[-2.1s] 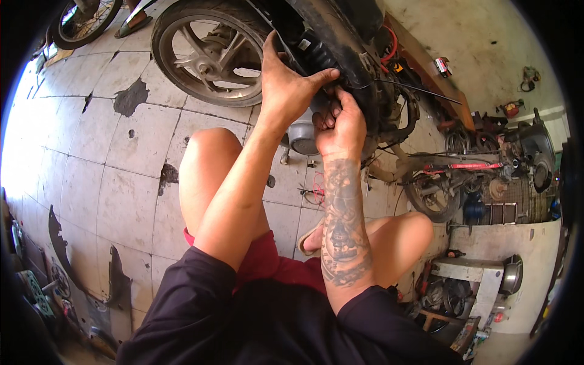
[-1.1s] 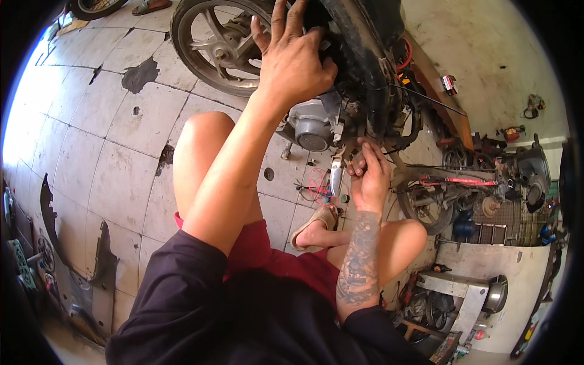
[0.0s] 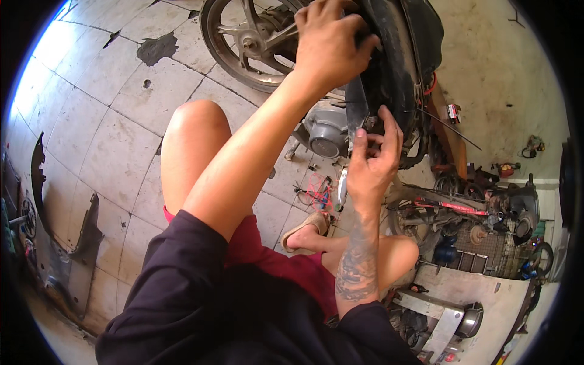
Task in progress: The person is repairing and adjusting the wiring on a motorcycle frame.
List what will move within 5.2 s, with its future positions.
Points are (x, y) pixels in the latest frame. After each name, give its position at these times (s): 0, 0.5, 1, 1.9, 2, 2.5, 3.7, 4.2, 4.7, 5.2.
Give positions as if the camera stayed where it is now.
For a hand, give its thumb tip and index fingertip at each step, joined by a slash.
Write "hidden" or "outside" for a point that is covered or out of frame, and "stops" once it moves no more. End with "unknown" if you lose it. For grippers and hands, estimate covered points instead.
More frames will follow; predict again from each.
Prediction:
blue-handled cutting pliers: hidden hidden hidden (346, 252) (346, 252) (346, 252) (394, 249) (396, 145) (406, 112) (390, 157)
left hand: (375, 42)/(360, 26) (357, 77)/(347, 62) (357, 83)/(340, 75) (260, 175)/(256, 168) (273, 210)/(268, 201) (304, 229)/(311, 213) (354, 198)/(366, 187) (422, 97)/(435, 90) (422, 103)/(423, 97) (369, 141)/(362, 121)
right hand: (361, 130)/(381, 110) (350, 122)/(386, 85) (392, 217)/(398, 194) (339, 259)/(344, 259) (357, 262)/(364, 262) (316, 257)/(318, 257) (396, 261)/(393, 251) (404, 179)/(430, 155) (411, 148)/(428, 123) (401, 182)/(424, 160)

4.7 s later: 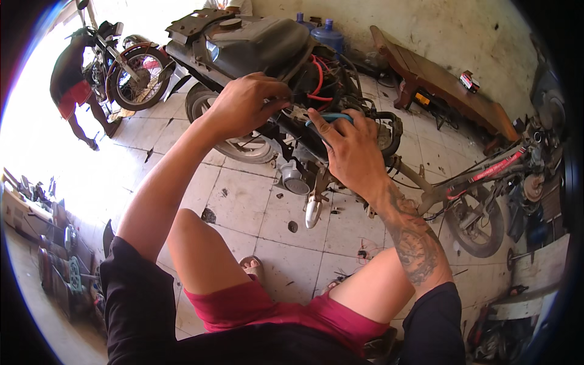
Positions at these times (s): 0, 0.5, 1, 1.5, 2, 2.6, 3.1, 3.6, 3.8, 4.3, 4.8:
blue-handled cutting pliers: (321, 117) (323, 164) (308, 194) (298, 161) (296, 155) (293, 154) (343, 153) (341, 147) (342, 146) (338, 146) (357, 188)
left hand: (284, 104)/(285, 98) (252, 162)/(252, 152) (270, 138)/(263, 131) (272, 129)/(275, 133) (271, 130)/(275, 134) (270, 131)/(273, 136) (287, 173)/(290, 169) (287, 160)/(286, 159) (290, 162)/(288, 162) (313, 185)/(310, 183) (328, 172)/(327, 173)
right hand: (334, 143)/(311, 112) (327, 180)/(326, 145) (302, 201)/(301, 204) (289, 174)/(292, 176) (287, 165)/(293, 171) (289, 165)/(295, 169) (337, 172)/(343, 167) (336, 162)/(341, 158) (337, 162)/(342, 159) (334, 157)/(346, 161) (358, 195)/(359, 199)

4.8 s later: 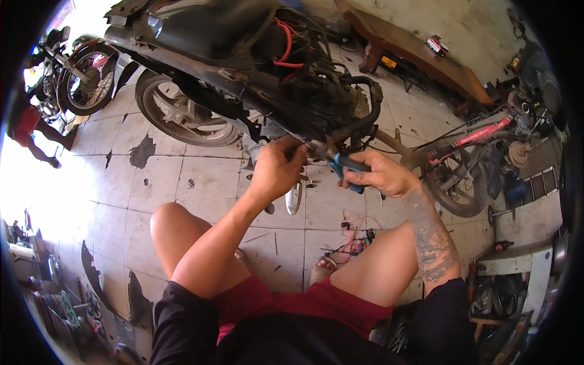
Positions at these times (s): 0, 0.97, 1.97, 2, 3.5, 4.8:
blue-handled cutting pliers: (339, 162) (363, 214) (394, 224) (399, 224) (412, 189) (370, 185)
left hand: (305, 148)/(303, 150) (306, 223)/(293, 221) (263, 246)/(264, 240) (264, 245)/(265, 240) (280, 295)/(279, 282) (280, 280)/(278, 264)
right hand: (344, 172)/(343, 176) (367, 221)/(374, 216) (385, 226)/(392, 227) (389, 223)/(394, 226) (409, 203)/(408, 181) (370, 192)/(366, 175)

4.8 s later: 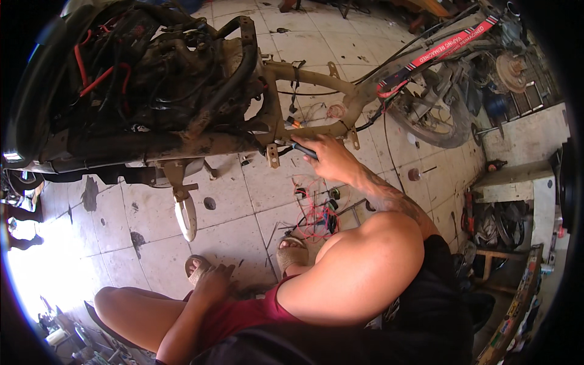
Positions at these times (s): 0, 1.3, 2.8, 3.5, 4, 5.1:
blue-handled cutting pliers: (303, 149) (342, 192) hidden hidden hidden hidden
tangled red wire harness: (317, 214) (355, 198) hidden (374, 257) hidden hidden
left hand: (237, 284)/(232, 266) (232, 279)/(232, 266) (263, 268)/(258, 249) (263, 282)/(259, 262) (266, 275)/(262, 260) (261, 268)/(254, 256)
right hand: (305, 157)/(294, 137) (316, 258)/(318, 232) outside outside unknown

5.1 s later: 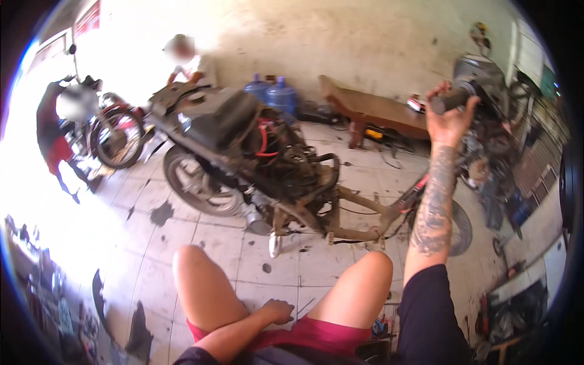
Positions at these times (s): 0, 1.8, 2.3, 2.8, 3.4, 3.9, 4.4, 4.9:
left hand: (292, 319)/(288, 311) (333, 212)/(337, 209) (329, 196)/(329, 196) (327, 194)/(322, 190) (338, 173)/(338, 171) (296, 191)/(297, 179) (293, 192)/(296, 181) (293, 194)/(296, 171)

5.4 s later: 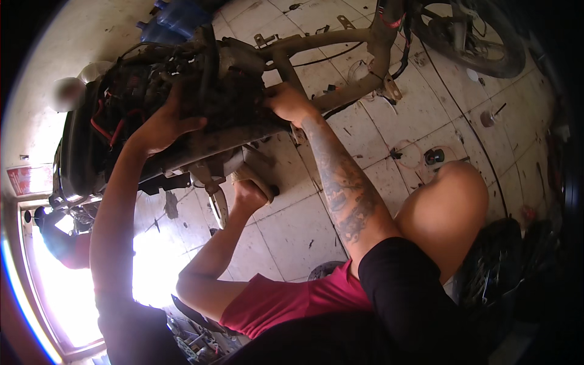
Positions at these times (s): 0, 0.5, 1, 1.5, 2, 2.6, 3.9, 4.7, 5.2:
left hand: (204, 121)/(191, 77) (201, 122)/(186, 82) (202, 119)/(185, 82) (205, 118)/(188, 78) (202, 118)/(184, 78) (219, 107)/(199, 69) (208, 111)/(194, 78) (258, 192)/(248, 183) (310, 244)/(308, 235)
right hand: (258, 101)/(257, 100) (248, 105)/(244, 99) (251, 91)/(249, 79) (244, 92)/(248, 98) (236, 90)/(246, 96) (251, 88)/(240, 86) (241, 90)/(243, 91) unknown

